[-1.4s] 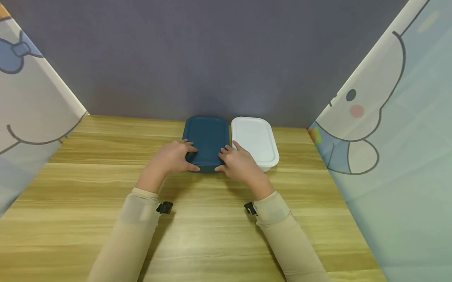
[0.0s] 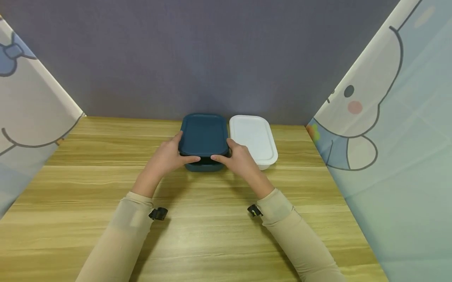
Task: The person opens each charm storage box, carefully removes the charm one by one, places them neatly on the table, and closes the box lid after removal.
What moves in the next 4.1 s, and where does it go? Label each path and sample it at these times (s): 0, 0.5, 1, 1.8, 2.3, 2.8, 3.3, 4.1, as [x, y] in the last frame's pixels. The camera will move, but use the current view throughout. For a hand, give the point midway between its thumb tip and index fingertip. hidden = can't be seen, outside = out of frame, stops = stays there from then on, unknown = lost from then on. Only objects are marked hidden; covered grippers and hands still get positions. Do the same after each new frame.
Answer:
dark teal box lid: [205, 134] [205, 125] [204, 117] [211, 115] [204, 110] [207, 120] [208, 120] [192, 133]
left hand: [186, 144] [185, 139] [183, 136] [215, 139] [210, 132] [196, 132] [180, 128] [173, 152]
right hand: [217, 148] [220, 141] [224, 131] [232, 132] [212, 145] [215, 146] [231, 141] [212, 152]

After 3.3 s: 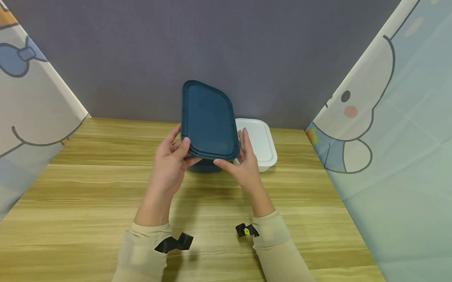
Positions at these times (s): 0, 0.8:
dark teal box lid: [209, 121] [194, 133]
left hand: [183, 128] [176, 152]
right hand: [232, 142] [213, 152]

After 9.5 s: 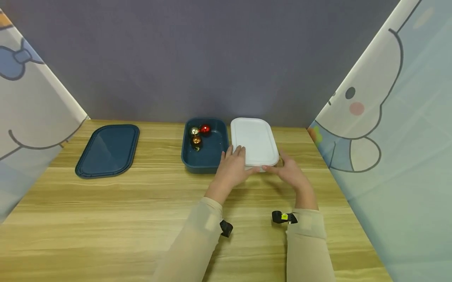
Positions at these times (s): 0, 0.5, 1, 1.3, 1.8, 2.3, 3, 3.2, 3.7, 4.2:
white box lid: [254, 141] [254, 141] [254, 141] [255, 141] [256, 141] [259, 133] [247, 119] [243, 118] [235, 109] hidden
left hand: [252, 158] [251, 161] [248, 160] [250, 159] [250, 146] [241, 139] [224, 137] [222, 139] [242, 138] unknown
right hand: [271, 157] [270, 159] [272, 159] [272, 158] [273, 159] [279, 150] [272, 138] [269, 137] [253, 138] unknown

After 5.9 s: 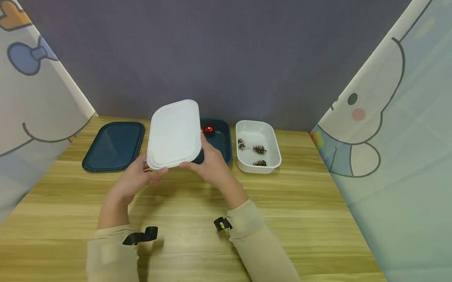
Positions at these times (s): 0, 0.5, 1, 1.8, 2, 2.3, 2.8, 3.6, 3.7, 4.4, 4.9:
white box lid: [174, 134] [165, 146] [159, 154] [155, 153] [156, 153] [156, 152] [158, 150] stops
left hand: [161, 161] [150, 176] [139, 183] [135, 176] [134, 175] [135, 177] [136, 176] [134, 175] [134, 175] [136, 176] [134, 172]
right hand: [187, 147] [176, 157] [168, 167] [163, 176] [164, 178] [164, 182] [166, 181] [163, 182] [164, 184] unknown

